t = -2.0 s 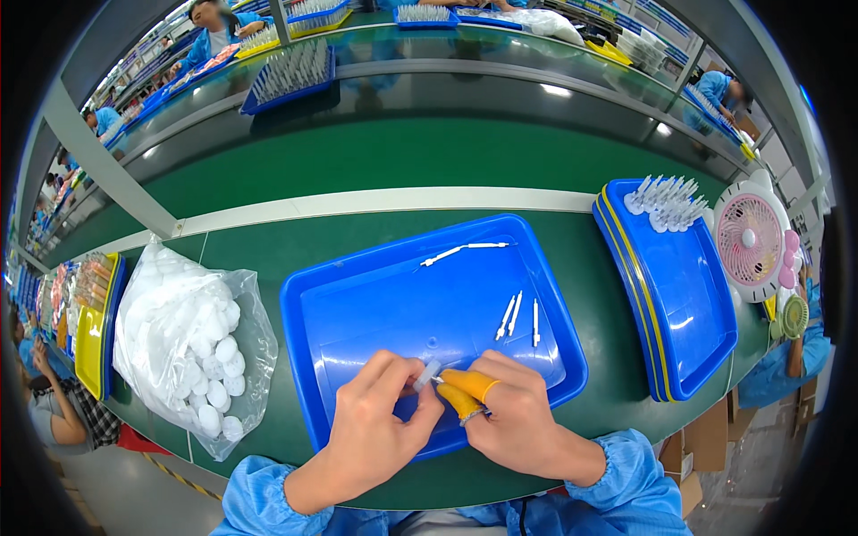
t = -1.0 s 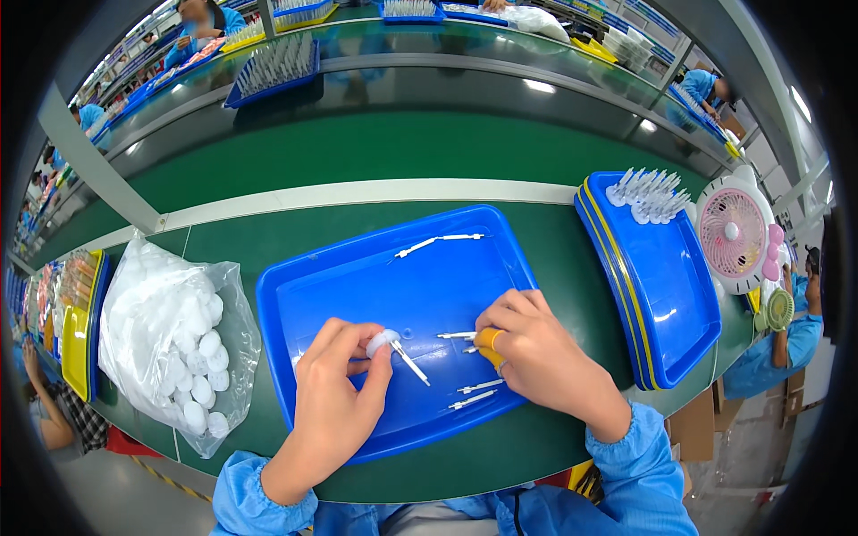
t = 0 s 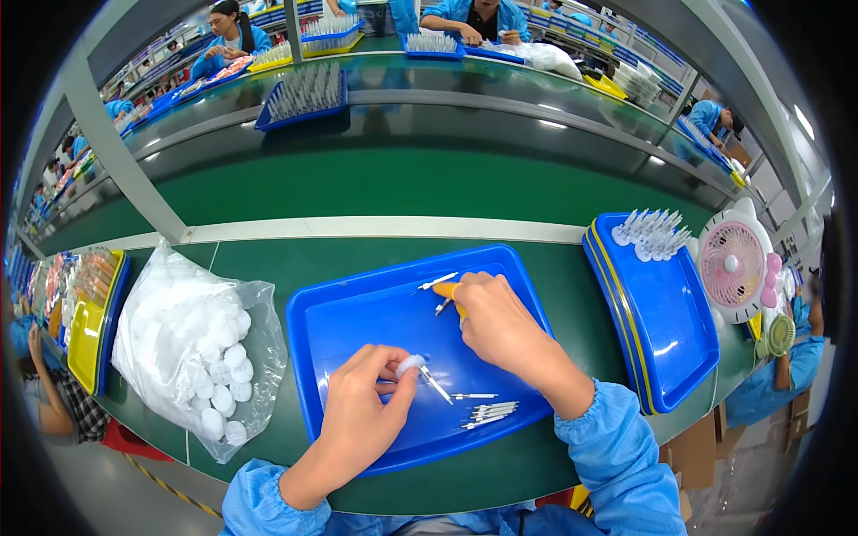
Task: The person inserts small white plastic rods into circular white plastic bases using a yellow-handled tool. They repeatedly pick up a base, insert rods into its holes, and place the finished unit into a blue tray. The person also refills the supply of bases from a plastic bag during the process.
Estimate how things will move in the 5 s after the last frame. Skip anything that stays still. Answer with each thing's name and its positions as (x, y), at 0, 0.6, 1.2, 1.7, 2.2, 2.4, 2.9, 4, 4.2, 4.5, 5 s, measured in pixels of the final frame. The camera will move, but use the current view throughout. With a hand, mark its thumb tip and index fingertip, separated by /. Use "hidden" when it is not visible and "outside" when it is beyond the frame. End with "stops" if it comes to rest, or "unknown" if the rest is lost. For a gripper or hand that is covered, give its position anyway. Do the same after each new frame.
round white plastic base: (410, 364) (415, 361) (425, 376) (428, 381) (409, 362) (415, 366) (423, 379) (403, 359) (401, 359) (420, 372) (424, 378)
thin white plastic rod: (437, 387) (441, 388) (449, 400) (442, 394) (435, 387) (436, 393) (444, 407) (426, 386) (416, 394) (434, 410) (444, 415)
thin white plastic rod: (444, 304) (469, 341) (451, 378) (445, 382) (442, 380) (446, 387) (454, 400) hidden hidden hidden hidden
thin white plastic rod: (440, 280) (472, 350) (484, 355) (494, 359) (494, 359) (469, 369) (445, 387) (439, 378) (433, 383) hidden hidden
thin white plastic rod: (476, 395) (476, 395) (476, 395) (476, 395) (476, 395) (476, 395) (476, 395) (476, 395) (462, 390) (456, 377) (449, 380)
left hand: (415, 371)/(411, 363) (417, 370)/(415, 359) (427, 386)/(427, 368) (430, 393)/(422, 378) (411, 375)/(407, 361) (412, 378)/(411, 366) (427, 389)/(423, 375) (405, 373)/(403, 358) (400, 367)/(398, 355) (416, 382)/(409, 372) (425, 388)/(423, 376)
right hand: (470, 317)/(455, 299) (503, 359)/(484, 344) (484, 407)/(458, 381) (470, 419)/(451, 391) (496, 388)/(472, 364) (502, 384)/(481, 361) (484, 419)/(468, 399) (494, 401)/(470, 381) (495, 398)/(478, 385) (484, 403)/(463, 379) (482, 422)/(465, 397)

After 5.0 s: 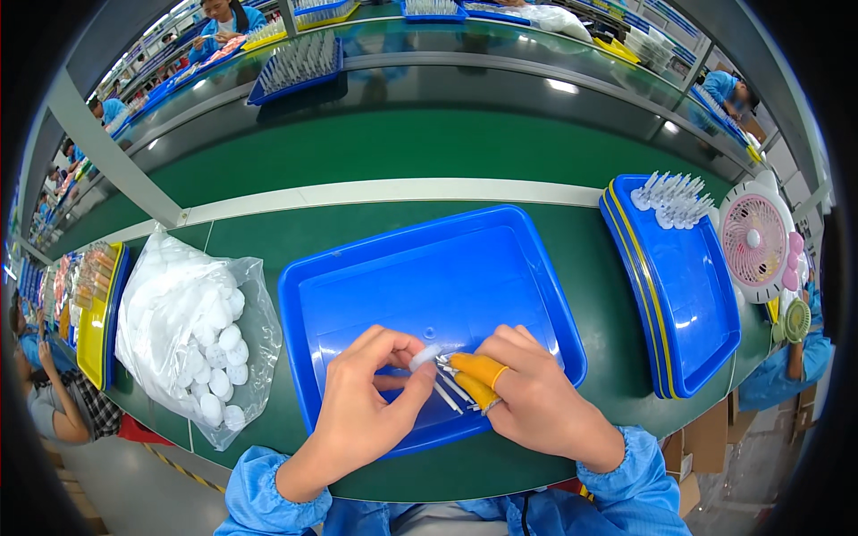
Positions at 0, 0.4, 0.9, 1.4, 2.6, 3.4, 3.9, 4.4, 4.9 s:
round white plastic base: (425, 356) (426, 358) (425, 354) (426, 355) (427, 352) (434, 357) (440, 364) (447, 370) (449, 371)
left hand: (426, 367)/(423, 354) (424, 367)/(425, 353) (425, 365)/(415, 356) (424, 371)/(417, 358) (440, 380)/(427, 326) (435, 385)/(424, 328) (449, 390)/(434, 334) (451, 393)/(442, 338) (451, 394)/(442, 336)
right hand: (489, 403)/(470, 376) (491, 392)/(457, 361) (486, 401)/(470, 378) (492, 394)/(477, 371) (488, 402)/(456, 361) (498, 405)/(457, 369) (499, 396)/(462, 359) (494, 399)/(452, 368) (496, 392)/(455, 364)

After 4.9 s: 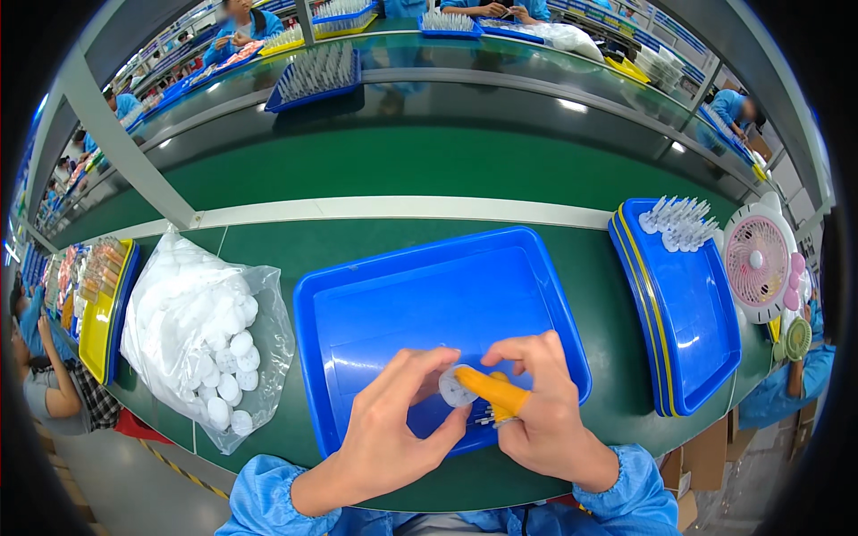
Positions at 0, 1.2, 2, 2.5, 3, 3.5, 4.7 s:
round white plastic base: (459, 385) (455, 381) (661, 281) (657, 242) hidden hidden hidden
clear plastic bag of white bases: (204, 335) (204, 335) (204, 335) (204, 335) (204, 335) (187, 328) (188, 335)
left hand: (460, 407)/(455, 351) (459, 406)/(451, 348) (459, 408)/(454, 361) (441, 388)/(445, 358) (417, 350)/(416, 328) (249, 383)/(212, 365) (199, 365)/(185, 356)
right hand: (504, 407)/(466, 379) (498, 417)/(463, 389) (679, 276)/(675, 265) (680, 239)/(682, 224) (528, 397)/(507, 379) (277, 394)/(253, 343) (234, 345)/(222, 320)

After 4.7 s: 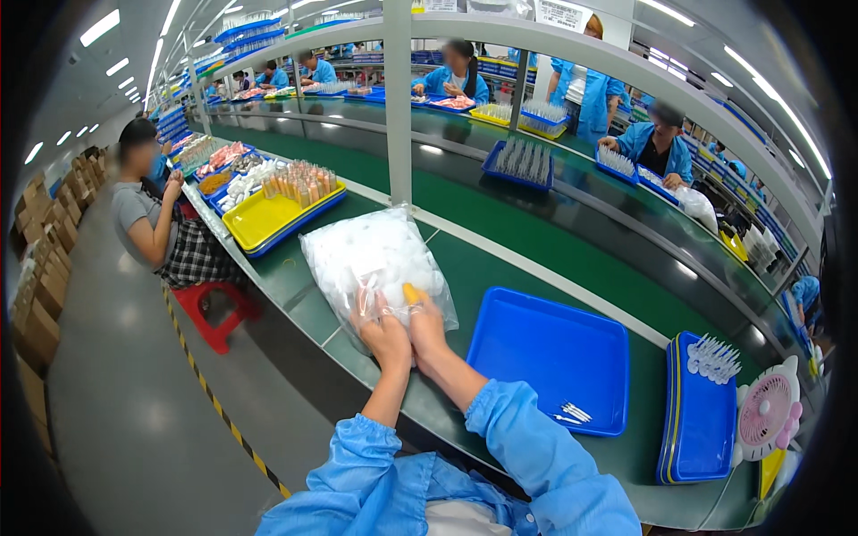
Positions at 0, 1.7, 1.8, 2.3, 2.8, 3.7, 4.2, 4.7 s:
round white plastic base: hidden hidden hidden hidden hidden (501, 359) (540, 350) (546, 368)
handful of round white bases: (391, 295) (548, 309) stops
small bunch of white rods: (574, 414) (574, 414) (574, 414) (574, 414) (574, 414) (567, 410) (582, 375) (605, 354)
left hand: (378, 296)/(363, 285) (378, 362)/(374, 347) (378, 362)/(374, 346) (423, 340)/(426, 321) (416, 369)/(410, 355) (512, 369)/(510, 350) (547, 350)/(546, 350) (544, 375)/(546, 365)
right hand: (408, 301)/(403, 283) (531, 401)/(535, 390) (531, 410)/(537, 398) (510, 432)/(517, 415) (496, 424)/(509, 417) (565, 424)/(565, 407) (576, 408)/(574, 394) (560, 413)/(562, 380)

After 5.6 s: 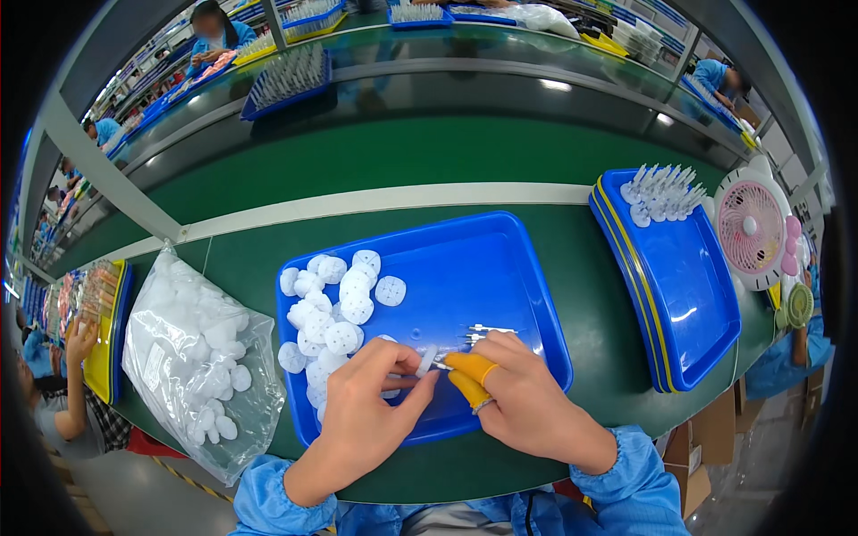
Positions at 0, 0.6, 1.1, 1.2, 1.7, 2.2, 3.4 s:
thin white plastic rod: (442, 366) (435, 370) (439, 379) (444, 377) (449, 390) hidden (442, 393)
thin white plastic rod: hidden hidden (479, 337) (477, 337) (444, 374) (445, 365) (451, 392)
right hand: (479, 402)/(457, 367) (462, 395)/(440, 370) (504, 357)/(492, 338) (506, 356)/(495, 337) (480, 398)/(450, 367) (477, 390)/(451, 362) (482, 398)/(455, 369)

